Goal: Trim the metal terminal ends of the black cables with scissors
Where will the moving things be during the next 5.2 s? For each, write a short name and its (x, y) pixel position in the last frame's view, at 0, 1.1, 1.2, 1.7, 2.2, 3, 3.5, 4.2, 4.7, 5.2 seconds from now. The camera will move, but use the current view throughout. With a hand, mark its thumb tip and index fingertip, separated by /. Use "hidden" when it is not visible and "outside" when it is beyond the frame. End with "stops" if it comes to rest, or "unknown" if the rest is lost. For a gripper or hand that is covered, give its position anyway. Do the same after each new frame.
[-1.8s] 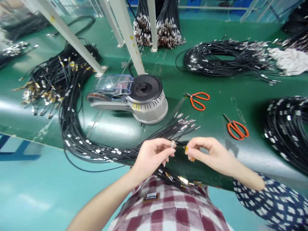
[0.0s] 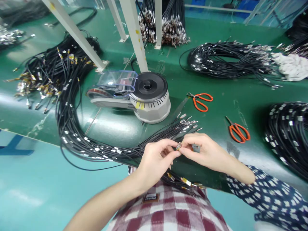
black cable with metal terminal: (178, 148) (175, 142) (175, 142) (175, 142) (172, 143) (173, 141) (173, 139) (173, 138) (172, 137) (169, 137)
small yellow tape piece: (179, 148) (180, 145) (180, 146) (180, 148) (178, 148) (175, 142) (174, 141) (174, 140) (173, 139) (169, 139)
left hand: (179, 153)/(179, 149) (180, 145)/(176, 145) (180, 147)/(177, 143) (179, 146)/(178, 142) (181, 147)/(174, 150) (175, 144)/(175, 139) (176, 146)/(175, 139) (178, 141)/(174, 140) (177, 144)/(169, 142) (174, 141)/(169, 143)
right hand: (180, 149)/(185, 155) (181, 145)/(184, 151) (181, 145)/(183, 151) (181, 148)/(182, 153) (180, 146)/(182, 152) (177, 140)/(180, 145) (175, 139)/(179, 145) (174, 138)/(179, 145) (175, 139)/(174, 142) (170, 137)/(172, 143)

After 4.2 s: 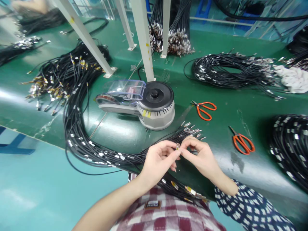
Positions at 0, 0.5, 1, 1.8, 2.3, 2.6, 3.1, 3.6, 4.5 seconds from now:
black cable with metal terminal: (177, 148) (176, 147) (174, 147) (171, 145) (170, 145) (169, 148) (173, 154) (183, 179) hidden
black cable with metal terminal: hidden hidden hidden hidden hidden hidden hidden (196, 156) (180, 148)
small yellow tape piece: (178, 149) (177, 149) (174, 148) (171, 147) (170, 146) (171, 148) (173, 152) (187, 180) hidden
left hand: (183, 151)/(178, 149) (182, 153)/(173, 151) (179, 151)/(174, 152) (177, 153)/(169, 152) (174, 150)/(168, 153) (175, 152)/(170, 156) (176, 159)/(172, 161) (188, 181)/(182, 180) (184, 154)/(182, 146)
right hand: (179, 148)/(183, 155) (180, 148)/(179, 151) (175, 147)/(177, 152) (173, 145)/(175, 150) (171, 146)/(173, 150) (169, 147)/(169, 148) (184, 138)/(182, 142) (199, 159)/(200, 155) (186, 150)/(184, 152)

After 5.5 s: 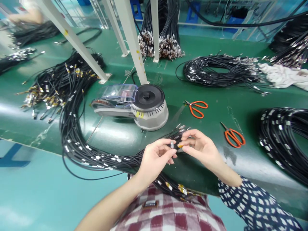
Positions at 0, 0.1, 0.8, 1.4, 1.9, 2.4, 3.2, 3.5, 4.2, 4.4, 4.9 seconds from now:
small yellow tape piece: (180, 146) (180, 146) (179, 147) (178, 147) (179, 149) (176, 147) (175, 147) (174, 146) (172, 144) (172, 144) (172, 147)
left hand: (177, 150)/(175, 143) (177, 150)/(176, 144) (178, 149)/(178, 149) (178, 147)/(177, 147) (178, 151)/(177, 141) (178, 151)/(178, 142) (177, 144)/(179, 141) (178, 151)/(172, 150) stops
right hand: (184, 146)/(185, 137) (183, 147)/(185, 137) (182, 148)/(186, 142) (180, 145)/(179, 149) (180, 147)/(181, 150) (176, 147)/(179, 151) (177, 146)/(178, 152) (176, 146)/(176, 149) (172, 144)/(175, 147) (172, 144)/(175, 147) (173, 146)/(176, 148)

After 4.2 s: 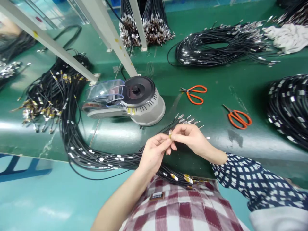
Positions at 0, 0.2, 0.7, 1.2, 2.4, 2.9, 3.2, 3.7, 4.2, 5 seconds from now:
orange-handled scissors: (238, 118) (238, 118) (238, 118) (238, 118) (238, 118) (238, 118) (238, 118) (238, 118) (238, 118) (231, 139)
black cable with metal terminal: (170, 135) (170, 135) (172, 137) (168, 136) (186, 173) hidden hidden hidden hidden hidden
black cable with metal terminal: hidden hidden hidden hidden hidden hidden (181, 125) (188, 129) (195, 140) (194, 145)
left hand: (174, 138)/(172, 143) (173, 138)/(172, 143) (177, 142)/(173, 141) (172, 141)/(170, 144) (182, 164)/(185, 164) (174, 179)/(174, 184) (179, 176)/(180, 175) (170, 152)/(172, 154) (192, 148)/(191, 141) (194, 145)/(198, 146)
right hand: (171, 136)/(175, 139) (170, 136)/(174, 139) (171, 138)/(176, 140) (169, 137)/(171, 140) (196, 144)/(196, 140) (181, 127)/(182, 128) (182, 128)/(181, 127) (184, 131)/(183, 123) (199, 134)/(192, 135) (231, 137)/(222, 141)

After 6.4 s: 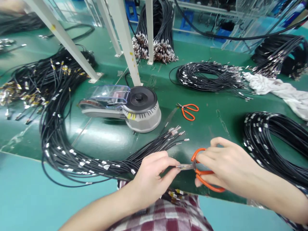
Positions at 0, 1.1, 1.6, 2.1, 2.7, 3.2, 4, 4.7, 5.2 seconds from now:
orange-handled scissors: (201, 169) (205, 175) (206, 175) (206, 175) (207, 175) (211, 156) (206, 169) (206, 172) (204, 173)
black cable with metal terminal: (177, 167) (178, 171) (178, 172) (179, 172) (179, 173) (182, 162) (180, 162) (178, 167) (179, 169)
right hand: (194, 173)/(206, 171) (199, 172)/(217, 175) (202, 172)/(215, 182) (201, 171)/(217, 181) (200, 167)/(212, 175) (190, 167)/(193, 157) (196, 169)/(208, 169) (199, 167)/(212, 174) (200, 172)/(217, 176)

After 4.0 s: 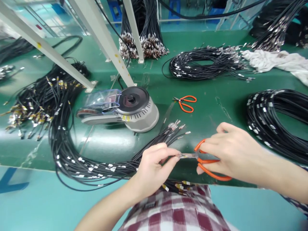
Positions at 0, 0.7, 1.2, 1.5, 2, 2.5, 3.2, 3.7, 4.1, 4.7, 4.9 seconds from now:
orange-handled scissors: (204, 158) (204, 161) (204, 163) (204, 163) (214, 154) (222, 126) (220, 127) stops
black cable with metal terminal: (179, 155) (179, 160) (180, 162) (179, 162) (180, 158) (149, 147) (154, 164) (153, 154) (157, 151) (159, 148) (161, 150)
small yellow tape piece: hidden hidden hidden hidden hidden (125, 117) (117, 122) (168, 161) (169, 157) (171, 152) (164, 151)
left hand: (177, 156)/(182, 157) (177, 160)/(181, 164) (178, 162)/(181, 166) (177, 162)/(180, 166) (180, 158)/(181, 160) (147, 150)/(151, 149) (156, 166)/(160, 169) (164, 157)/(164, 157) (171, 155)/(167, 160) (165, 151)/(160, 144) (164, 154)/(164, 143)
right hand: (196, 160)/(209, 158) (199, 157)/(214, 162) (203, 162)/(219, 164) (197, 164)/(218, 165) (199, 156)/(213, 162) (224, 121)/(231, 130) (116, 124)/(124, 130) (162, 154)/(176, 170) (173, 144)/(173, 154) (171, 151)/(174, 154) (164, 151)/(167, 154)

